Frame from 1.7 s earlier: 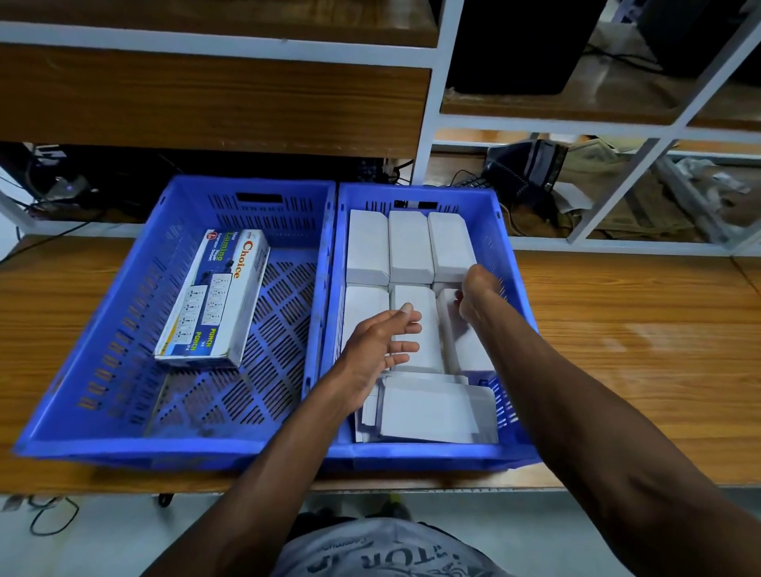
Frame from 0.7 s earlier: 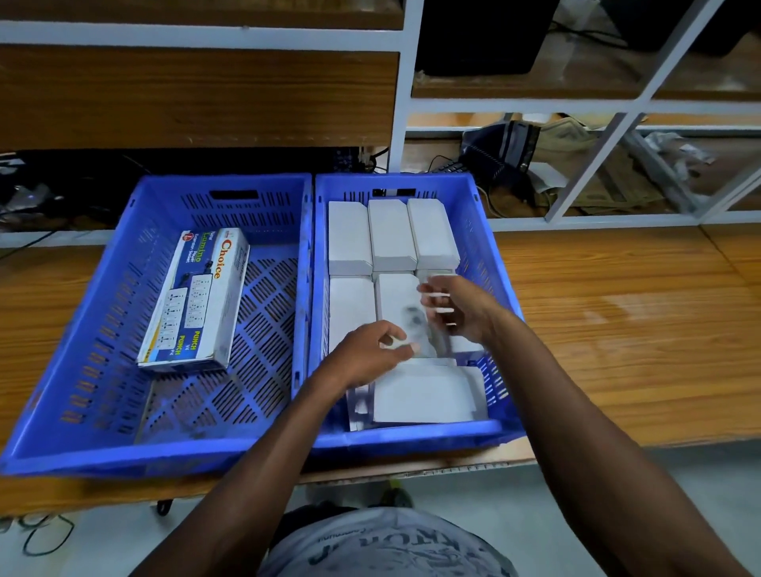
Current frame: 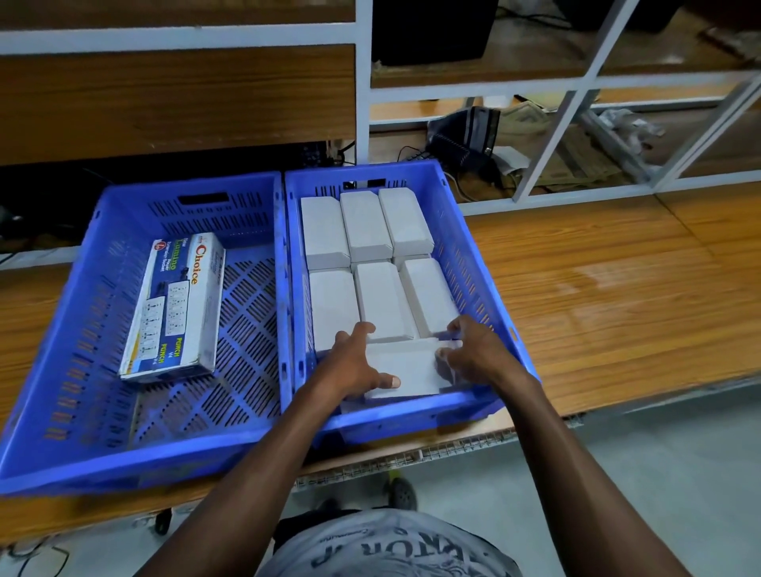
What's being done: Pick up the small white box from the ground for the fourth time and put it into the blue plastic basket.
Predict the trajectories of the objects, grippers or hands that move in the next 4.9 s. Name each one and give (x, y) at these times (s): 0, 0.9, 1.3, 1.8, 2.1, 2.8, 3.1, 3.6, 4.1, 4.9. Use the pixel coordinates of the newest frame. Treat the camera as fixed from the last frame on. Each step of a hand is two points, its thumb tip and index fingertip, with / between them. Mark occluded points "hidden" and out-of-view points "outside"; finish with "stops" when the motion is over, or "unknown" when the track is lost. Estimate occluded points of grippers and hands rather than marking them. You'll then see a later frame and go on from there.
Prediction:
small white box: (410, 366) (379, 321) (339, 303) (320, 307) (329, 301) stops
small white box: (384, 381) (384, 381) (384, 381) (384, 381) (384, 381) (390, 368) (387, 370) (412, 364) (405, 330) (412, 309)
left hand: (398, 381)/(374, 328) (336, 277)/(321, 274) (370, 315)/(370, 343) (352, 329)/(358, 331) (358, 329)/(359, 334) (356, 333)/(360, 337) (365, 346)/(374, 351) (365, 339)/(366, 349) (362, 329)/(354, 281) (364, 315)/(371, 312)
right hand: (442, 351)/(449, 334) (412, 319)/(414, 327) (367, 305)/(386, 311) (364, 314)/(354, 314) (399, 308)/(396, 302) (439, 344)/(445, 349) (445, 377)/(440, 378) (439, 327)/(461, 350) (449, 288)/(453, 343) (426, 307)/(445, 323)

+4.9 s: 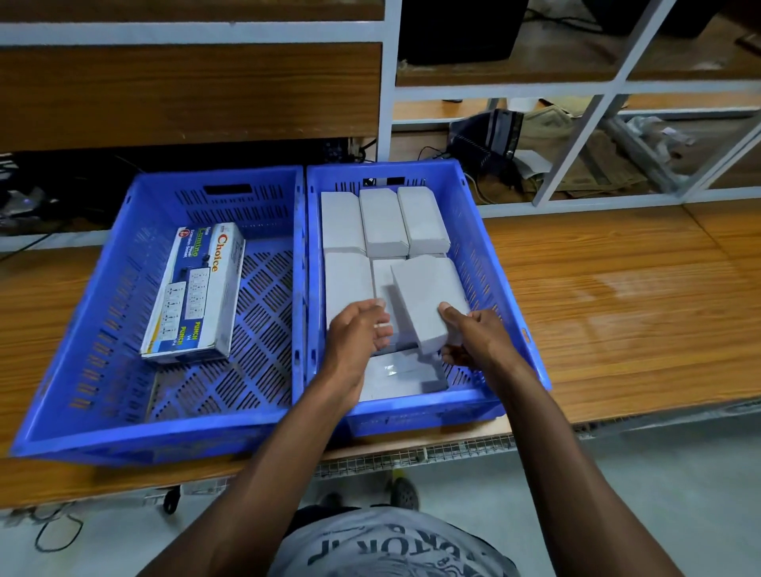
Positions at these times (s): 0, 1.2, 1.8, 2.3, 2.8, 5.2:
small white box: (426, 303) (392, 288) (402, 288) (395, 286) (393, 284) (391, 274)
small white box: (454, 282) (454, 282) (454, 282) (454, 282) (454, 282) (436, 287)
left hand: (377, 308)/(385, 306) (400, 331)/(407, 331) (367, 333)/(376, 332) (363, 341)/(373, 338) (388, 349)/(397, 343) (396, 332)/(402, 334)
right hand: (439, 304)/(457, 321) (434, 309)/(431, 299) (434, 315)/(434, 303) (405, 309)/(423, 298) (402, 313)/(421, 297) (449, 324)/(454, 318)

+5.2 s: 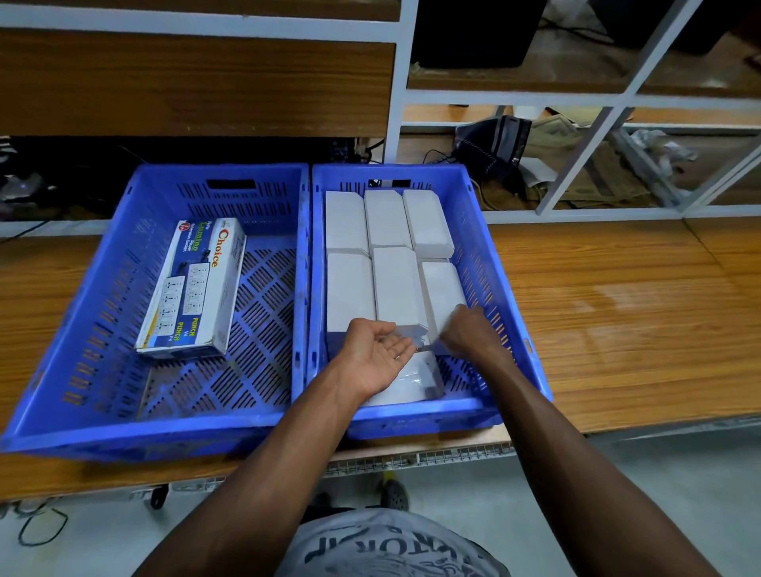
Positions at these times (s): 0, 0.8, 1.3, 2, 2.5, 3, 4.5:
small white box: (408, 381) (408, 381) (403, 379) (420, 365) (439, 328) (438, 305) (447, 294)
left hand: (397, 337)/(403, 339) (396, 349)/(401, 347) (387, 345)/(375, 351) (386, 338)/(392, 345) (381, 288)/(385, 280) (370, 275)/(380, 304) (401, 331)/(407, 343)
right hand: (450, 330)/(455, 324) (455, 321)/(451, 304) (449, 360)/(448, 370) (463, 348)/(467, 364) (468, 312)/(475, 356) (480, 293)/(466, 296) (441, 300)/(465, 302)

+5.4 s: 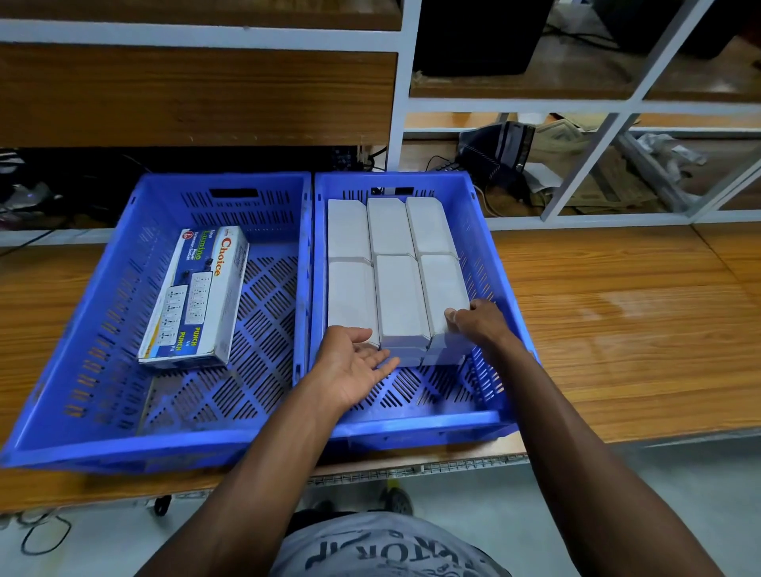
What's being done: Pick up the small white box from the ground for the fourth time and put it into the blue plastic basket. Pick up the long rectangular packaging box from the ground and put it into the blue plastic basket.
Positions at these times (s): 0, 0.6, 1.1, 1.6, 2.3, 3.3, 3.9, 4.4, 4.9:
left hand: (372, 345)/(368, 346) (382, 345)/(373, 356) (395, 340)/(391, 347) (413, 361)/(402, 361) (411, 351)/(417, 350) (399, 352)/(395, 355) (392, 312)/(414, 324) (465, 386)/(492, 401) outside
right hand: (446, 311)/(460, 315) (447, 310)/(470, 304) (449, 309)/(469, 304) (448, 308)/(472, 303) (448, 310)/(469, 301) (446, 295)/(481, 297) (457, 299)/(472, 287) (543, 418)/(533, 413) outside

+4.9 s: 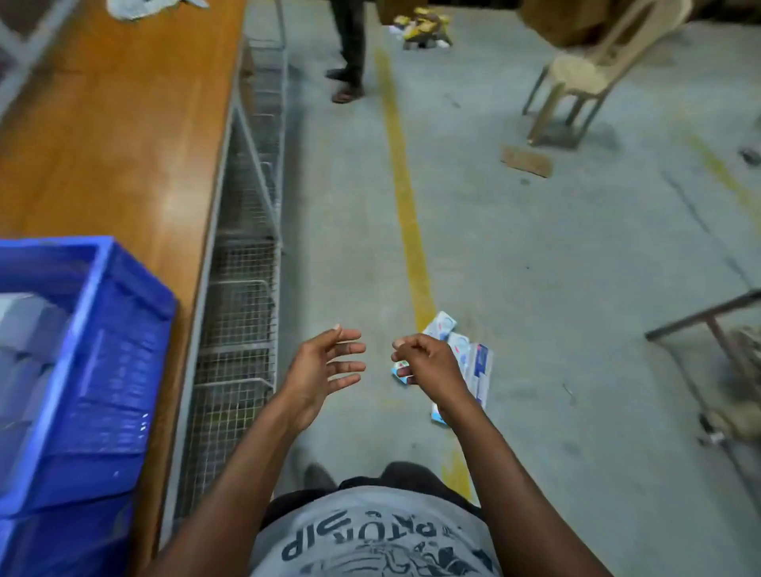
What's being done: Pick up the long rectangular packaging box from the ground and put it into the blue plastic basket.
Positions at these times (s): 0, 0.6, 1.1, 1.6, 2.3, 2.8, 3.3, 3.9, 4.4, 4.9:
long white Viva box: (433, 333) (433, 333) (433, 333) (433, 333) (427, 351) (438, 358) (442, 363) (449, 348) (486, 275) (522, 173)
long white Viva box: (458, 355) (458, 355) (458, 355) (458, 355) (458, 355) (458, 355) (458, 406) (463, 395) (510, 342) (618, 255)
blue and white Choice power strip box: (479, 371) (479, 371) (479, 371) (479, 371) (475, 379) (468, 369) (463, 371) (470, 357) (515, 291) (576, 183)
left hand: (341, 329)/(361, 339) (479, 359)/(486, 372) (468, 333)/(469, 344) (431, 368)/(423, 365) (426, 369)/(416, 364) (440, 372)/(436, 375) (446, 374)/(441, 380) (450, 363)/(451, 362) (483, 294)/(485, 299) (545, 187)/(532, 204)
right hand: (398, 346)/(394, 353) (553, 390)/(550, 397) (541, 367)/(539, 372) (479, 382)/(483, 384) (469, 386)/(471, 387) (464, 374)/(462, 378) (463, 375)/(460, 382) (470, 362)/(463, 365) (521, 305)/(509, 304) (598, 195)/(571, 204)

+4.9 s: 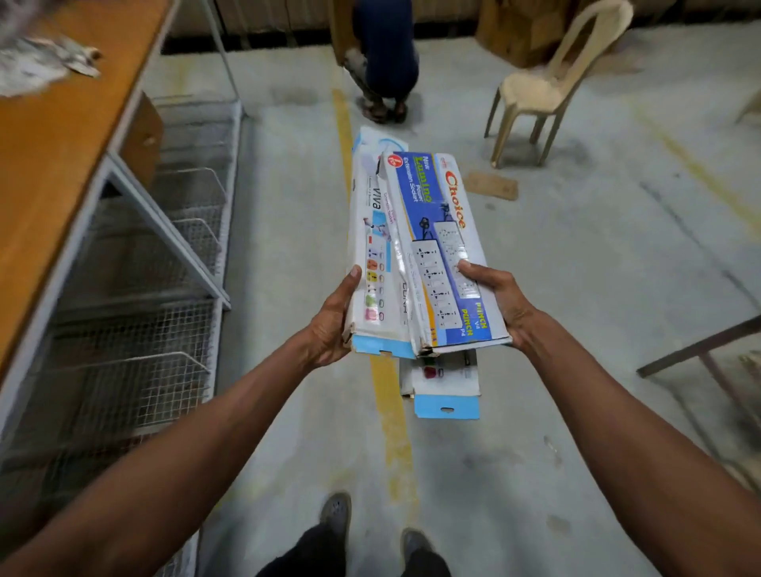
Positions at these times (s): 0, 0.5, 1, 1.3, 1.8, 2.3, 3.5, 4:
long white Viva box: (376, 243) (129, 300) hidden hidden hidden hidden hidden hidden
long white Viva box: (444, 379) (357, 390) (34, 559) outside outside outside outside outside
blue and white Choice power strip box: (444, 251) (259, 246) outside hidden hidden hidden hidden hidden
left hand: (371, 273)/(392, 280) (128, 359)/(209, 321) unknown
right hand: (459, 270)/(436, 280) (291, 261)/(271, 283) outside unknown

